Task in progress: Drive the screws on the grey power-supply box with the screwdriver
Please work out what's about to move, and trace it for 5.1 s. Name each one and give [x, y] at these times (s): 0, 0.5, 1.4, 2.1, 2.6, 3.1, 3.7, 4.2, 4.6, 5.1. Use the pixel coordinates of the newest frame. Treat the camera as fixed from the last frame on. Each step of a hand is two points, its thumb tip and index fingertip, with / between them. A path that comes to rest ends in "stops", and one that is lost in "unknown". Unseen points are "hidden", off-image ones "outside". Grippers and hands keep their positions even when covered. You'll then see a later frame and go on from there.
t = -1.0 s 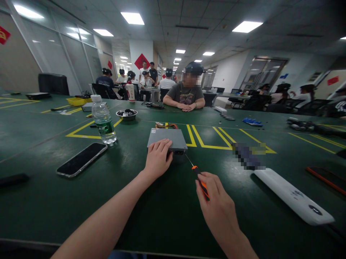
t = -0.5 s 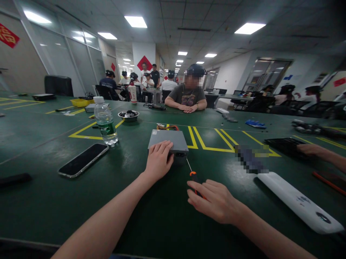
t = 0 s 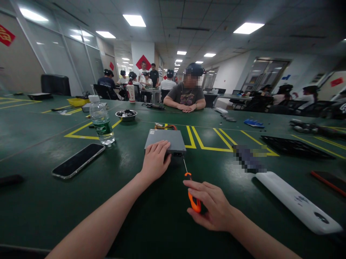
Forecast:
right hand: [192, 209]/[188, 193] [189, 211]/[185, 192] [191, 210]/[183, 193] [191, 211]/[185, 193] [189, 211]/[182, 193] [187, 213]/[181, 192] [189, 211]/[182, 192] [193, 209]/[188, 193] [195, 207]/[188, 196] [186, 214]/[186, 196]

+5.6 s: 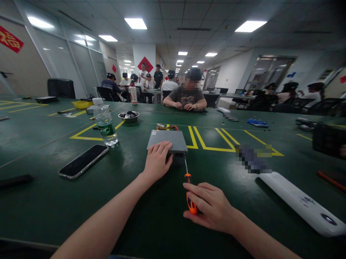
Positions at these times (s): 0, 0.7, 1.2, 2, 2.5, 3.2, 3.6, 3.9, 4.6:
right hand: [186, 214]/[187, 198] [188, 215]/[185, 194] [187, 210]/[183, 192] [184, 212]/[182, 196] [182, 215]/[182, 195] [182, 212]/[177, 195] [183, 211]/[177, 194] [183, 214]/[181, 196] [183, 212]/[178, 197]

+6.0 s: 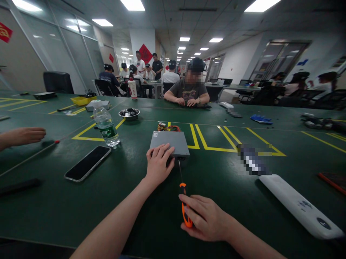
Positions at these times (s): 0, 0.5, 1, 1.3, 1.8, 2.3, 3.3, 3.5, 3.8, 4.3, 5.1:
orange and black screwdriver: [183, 193] [181, 189] [181, 188] [180, 189] [178, 189] stops
right hand: [185, 224]/[183, 212] [183, 219]/[180, 205] [182, 217]/[179, 205] [180, 221]/[175, 205] [177, 218]/[170, 206] [177, 223]/[177, 205] [173, 223]/[175, 205] [172, 219]/[166, 203] [173, 221]/[172, 206] [173, 218]/[174, 207] [174, 217]/[171, 206]

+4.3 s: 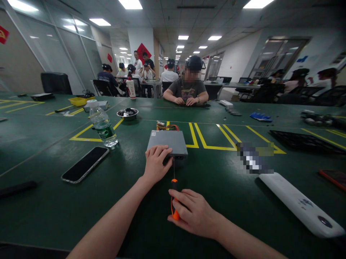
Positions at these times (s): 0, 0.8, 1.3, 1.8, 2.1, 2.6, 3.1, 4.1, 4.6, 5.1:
orange and black screwdriver: [175, 188] [174, 187] [174, 188] [175, 188] [172, 187] [173, 188] [173, 188] [189, 187] stops
right hand: [171, 219]/[172, 207] [171, 218]/[169, 207] [171, 218]/[169, 207] [173, 218]/[171, 206] [171, 218]/[165, 202] [173, 219]/[168, 204] [171, 219]/[169, 206] [196, 214]/[192, 200] [197, 213]/[194, 200] [192, 212]/[187, 204]

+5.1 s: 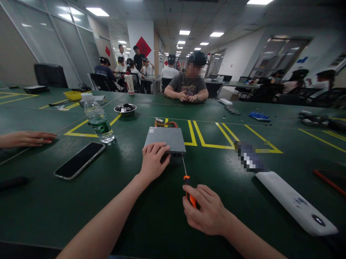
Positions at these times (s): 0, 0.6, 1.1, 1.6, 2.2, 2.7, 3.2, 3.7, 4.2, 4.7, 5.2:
orange and black screwdriver: [188, 183] [181, 186] [183, 185] [182, 186] [181, 186] [178, 185] [180, 186] [182, 186] [175, 188] [175, 186] [170, 186]
right hand: [189, 210]/[183, 202] [178, 218]/[174, 199] [180, 217]/[176, 201] [179, 219]/[176, 201] [179, 217]/[174, 199] [174, 218]/[173, 199] [177, 217]/[174, 200] [178, 216]/[175, 198] [177, 219]/[171, 205] [173, 213]/[169, 200] [170, 217]/[164, 203]

